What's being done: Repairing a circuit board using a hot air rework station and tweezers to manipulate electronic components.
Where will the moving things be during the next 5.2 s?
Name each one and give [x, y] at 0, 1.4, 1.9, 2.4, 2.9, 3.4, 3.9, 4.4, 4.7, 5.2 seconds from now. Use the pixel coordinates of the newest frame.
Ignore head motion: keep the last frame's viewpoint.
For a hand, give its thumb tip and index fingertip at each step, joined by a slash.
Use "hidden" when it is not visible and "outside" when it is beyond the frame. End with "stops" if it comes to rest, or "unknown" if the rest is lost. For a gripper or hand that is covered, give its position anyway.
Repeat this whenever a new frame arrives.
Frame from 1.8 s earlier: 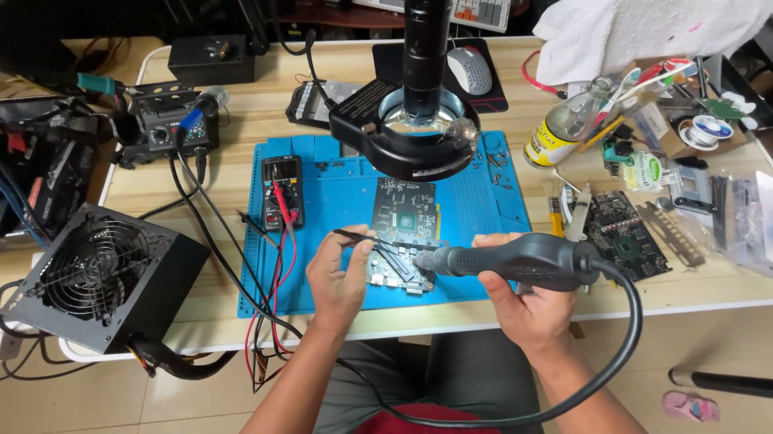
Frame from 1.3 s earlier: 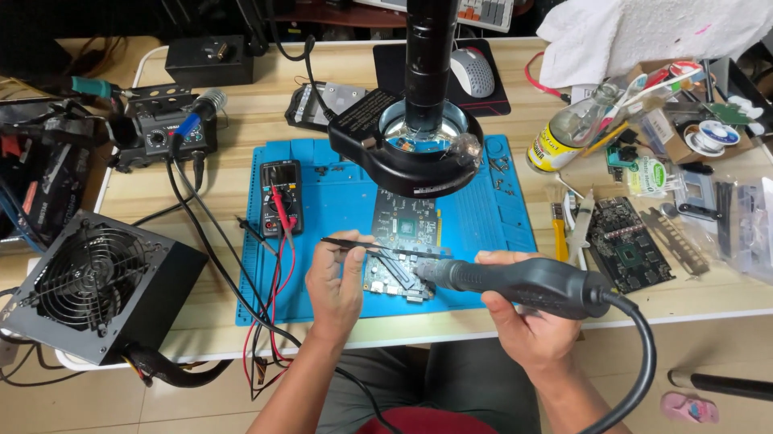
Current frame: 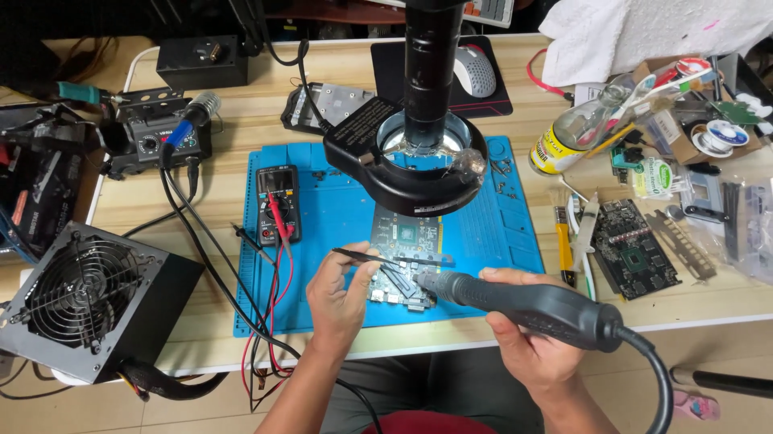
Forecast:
left hand: [373, 264]/[367, 246] [384, 271]/[378, 251] [387, 268]/[383, 255] stops

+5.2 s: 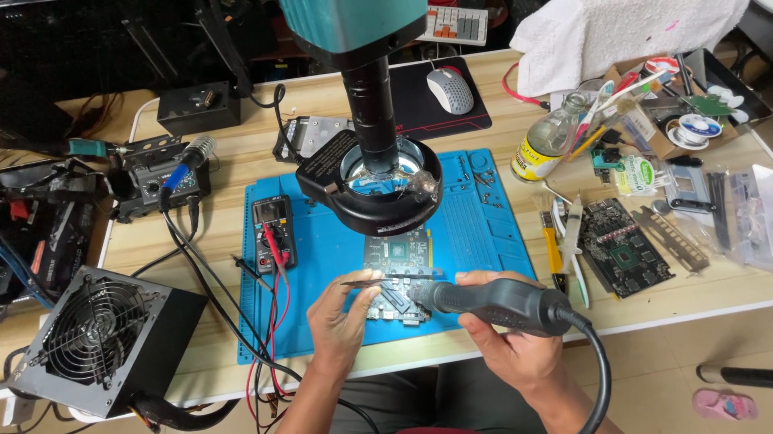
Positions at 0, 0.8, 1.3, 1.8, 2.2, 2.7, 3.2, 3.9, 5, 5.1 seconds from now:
black hot air gun: [493, 303] [500, 300] [502, 304] [501, 301] [502, 298] [500, 298] [499, 296] [497, 296] [497, 282] [497, 281]
right hand: [466, 318]/[467, 287] [470, 315]/[476, 286] [471, 318]/[477, 287] [472, 316]/[479, 286] [473, 314]/[478, 283] [473, 313]/[475, 287] [472, 313]/[475, 287] [471, 315]/[473, 287] [473, 301]/[471, 278] [472, 299]/[470, 277]

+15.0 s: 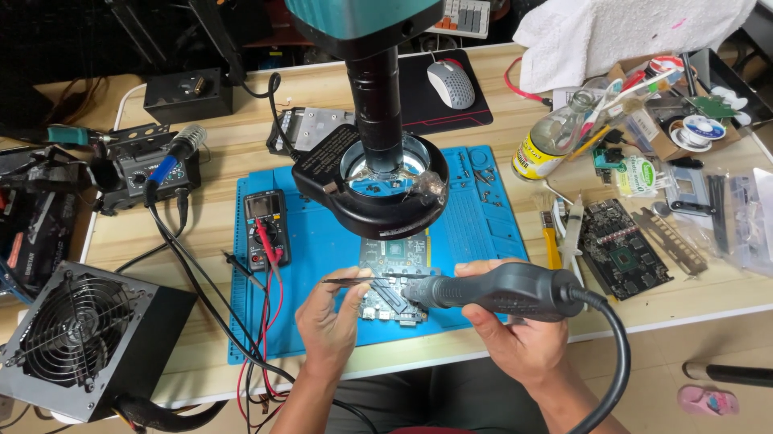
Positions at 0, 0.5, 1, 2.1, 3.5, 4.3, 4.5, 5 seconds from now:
black tweezers: [356, 280] [356, 280] [356, 279] [356, 280] [367, 283] [377, 282] stops
left hand: [365, 287]/[357, 270] [365, 288]/[358, 271] [365, 288]/[357, 271] [366, 287]/[356, 270] [377, 290]/[371, 275] [383, 288]/[381, 275] stops

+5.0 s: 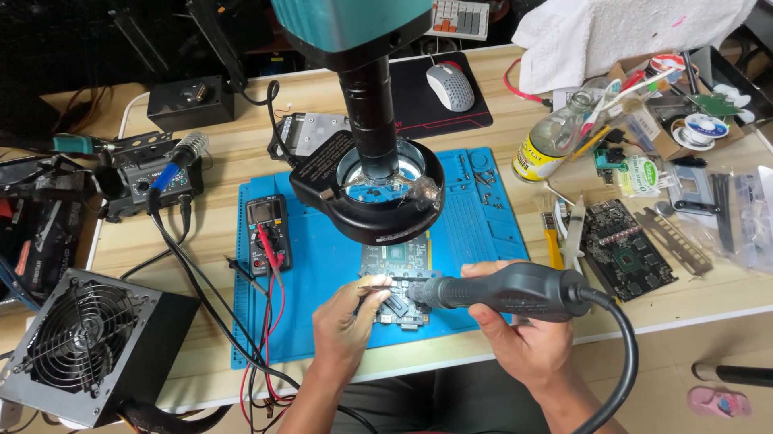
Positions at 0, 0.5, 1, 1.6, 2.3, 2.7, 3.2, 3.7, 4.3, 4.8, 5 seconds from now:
right hand: [477, 308]/[476, 283] [477, 308]/[477, 283] [483, 309]/[482, 282] [484, 310]/[484, 282] [486, 308]/[493, 274] [485, 307]/[484, 280] stops

